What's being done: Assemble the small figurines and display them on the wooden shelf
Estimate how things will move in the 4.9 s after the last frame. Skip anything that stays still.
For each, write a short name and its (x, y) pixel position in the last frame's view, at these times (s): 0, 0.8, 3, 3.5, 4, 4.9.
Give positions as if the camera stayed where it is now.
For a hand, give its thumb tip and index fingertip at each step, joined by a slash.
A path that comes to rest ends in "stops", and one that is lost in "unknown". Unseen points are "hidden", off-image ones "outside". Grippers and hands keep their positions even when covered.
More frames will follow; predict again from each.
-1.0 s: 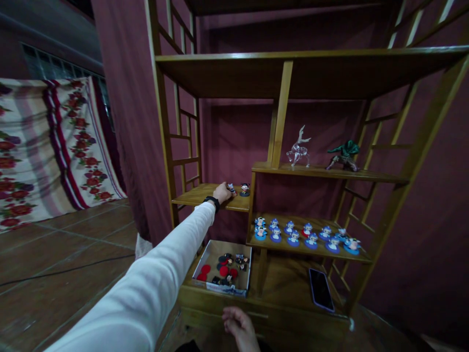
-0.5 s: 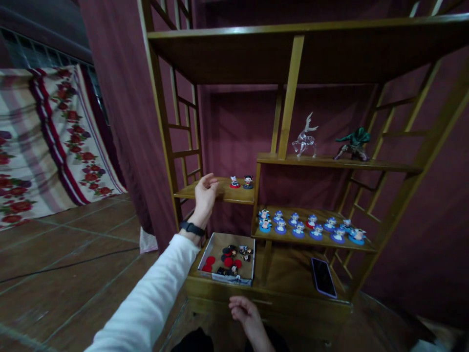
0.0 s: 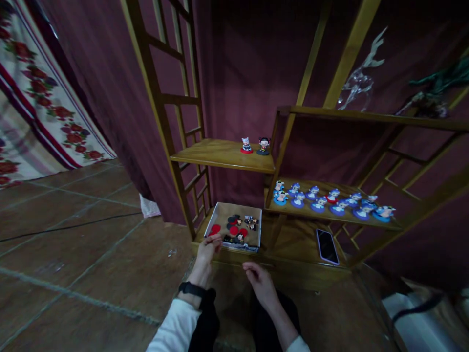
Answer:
black-haired figurine: (251, 226) hidden (247, 221) (246, 214) (247, 214) (239, 220)
left hand: (223, 240)/(221, 236) (215, 218)/(214, 215) (231, 222)/(232, 215) (232, 221)/(231, 216) (229, 210)/(230, 211) (233, 218)/(234, 222)
right hand: (248, 269)/(243, 265) (251, 223)/(248, 220) (243, 225)/(244, 221) (245, 216)/(244, 214) (247, 215)/(248, 212) (238, 222)/(237, 218)

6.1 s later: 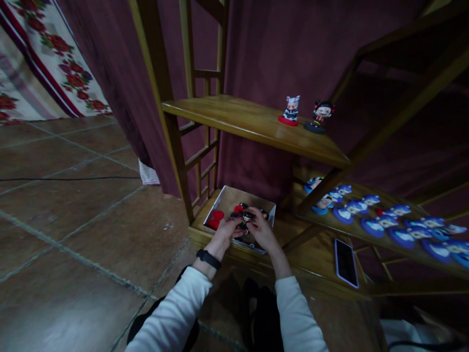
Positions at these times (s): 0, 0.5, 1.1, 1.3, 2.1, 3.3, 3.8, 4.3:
black-haired figurine: (247, 216) (245, 212) (243, 213) (243, 214) (244, 212) (238, 224) (235, 266) (234, 295)
round black figurine base: (241, 227) (242, 224) (239, 225) (240, 224) (242, 221) (242, 231) (239, 279) (237, 303)
left hand: (245, 219)/(244, 221) (245, 217)/(244, 219) (242, 218)/(238, 220) (242, 217)/(239, 220) (242, 217)/(242, 218) (237, 228)/(237, 229) (232, 271)/(233, 273) (233, 296)/(230, 292)
right hand: (249, 224)/(249, 210) (247, 219)/(246, 218) (244, 220)/(244, 221) (244, 220)/(244, 221) (248, 217)/(248, 217) (248, 229)/(247, 223) (251, 291)/(249, 275) (236, 312)/(238, 292)

